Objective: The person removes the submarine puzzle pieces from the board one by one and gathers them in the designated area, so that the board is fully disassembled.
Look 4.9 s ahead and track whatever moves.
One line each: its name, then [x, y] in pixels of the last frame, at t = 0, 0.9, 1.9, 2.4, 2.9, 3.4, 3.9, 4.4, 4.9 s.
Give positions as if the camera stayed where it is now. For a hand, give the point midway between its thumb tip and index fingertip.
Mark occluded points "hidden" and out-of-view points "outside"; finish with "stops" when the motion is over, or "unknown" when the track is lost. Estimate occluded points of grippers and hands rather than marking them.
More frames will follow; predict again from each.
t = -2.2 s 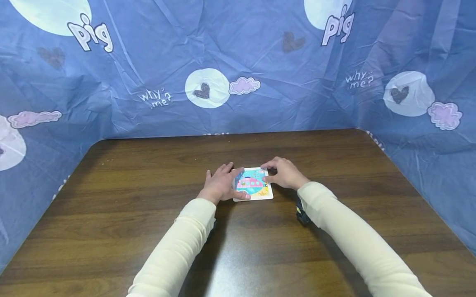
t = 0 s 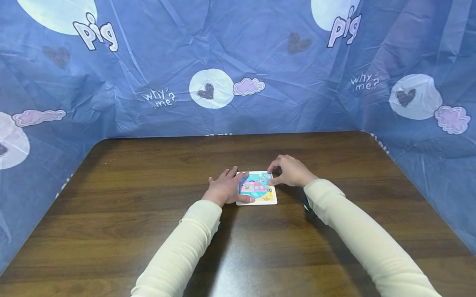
light blue corner puzzle piece: [266, 176] [275, 171] [282, 173] stops
right hand: [264, 177] [273, 171] [280, 170] [269, 175] [259, 181] stops

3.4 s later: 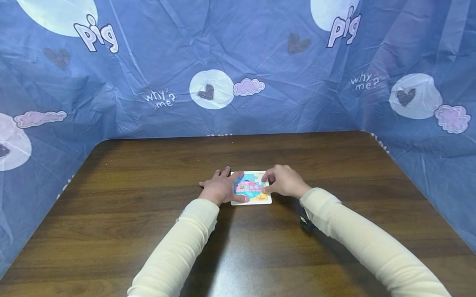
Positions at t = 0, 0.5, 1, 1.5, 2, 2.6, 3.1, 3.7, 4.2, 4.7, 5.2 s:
pink, blue and yellow puzzle piece: [261, 186] [262, 185] [263, 184] [262, 184] [262, 184] [261, 183] [263, 182] [275, 172] [294, 171] [300, 174] [301, 174]
right hand: [259, 185] [260, 185] [259, 184] [258, 184] [259, 184] [258, 184] [258, 182] [273, 173] [293, 170] [298, 172] [296, 172]

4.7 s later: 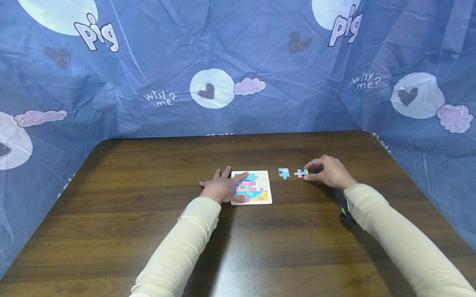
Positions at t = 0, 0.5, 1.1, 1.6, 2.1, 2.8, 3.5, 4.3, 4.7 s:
right hand: [299, 172] [297, 172] [271, 183] [262, 190] stops

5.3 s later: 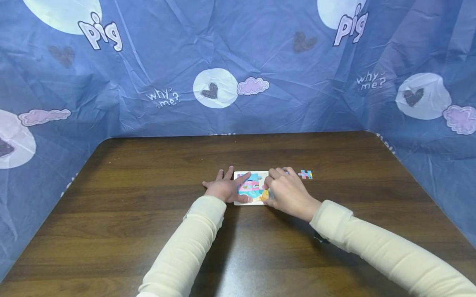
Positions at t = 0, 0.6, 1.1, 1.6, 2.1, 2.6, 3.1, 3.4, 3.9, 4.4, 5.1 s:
yellow corner puzzle piece: [264, 195] [270, 192] [269, 194] [281, 184] [315, 172] [326, 173] stops
right hand: [262, 194] [267, 192] [267, 193] [279, 184] [310, 172] [321, 174] [323, 174] [321, 174] [307, 171] [275, 175] [256, 176]

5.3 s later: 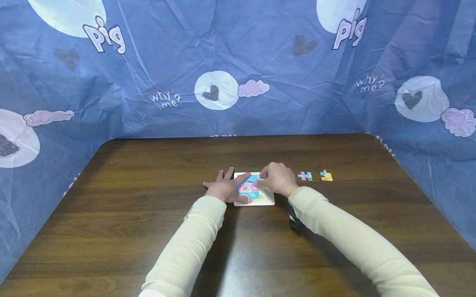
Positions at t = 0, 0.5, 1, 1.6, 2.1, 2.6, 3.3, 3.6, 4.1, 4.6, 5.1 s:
blue edge puzzle piece: [254, 178] [252, 179] [252, 177] [251, 177] [253, 172] [267, 172] [290, 186] [292, 190] stops
right hand: [255, 179] [255, 180] [254, 180] [251, 178] [252, 174] [266, 172] [287, 186] [288, 190] [286, 188] [269, 180] [254, 184]

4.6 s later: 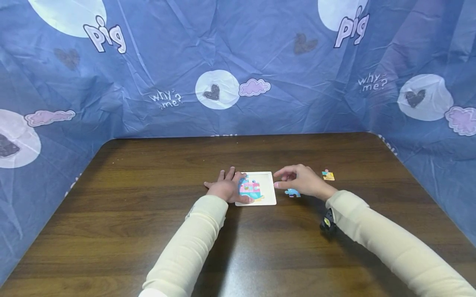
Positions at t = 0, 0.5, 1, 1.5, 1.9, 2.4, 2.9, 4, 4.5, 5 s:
pink puzzle piece: [255, 187] [255, 187] [254, 187] [254, 186] [254, 186] [257, 184] [269, 174] [315, 187] stops
right hand: [271, 180] [256, 183] [254, 186] [254, 186] [254, 186] [254, 183] [268, 175] [311, 186] stops

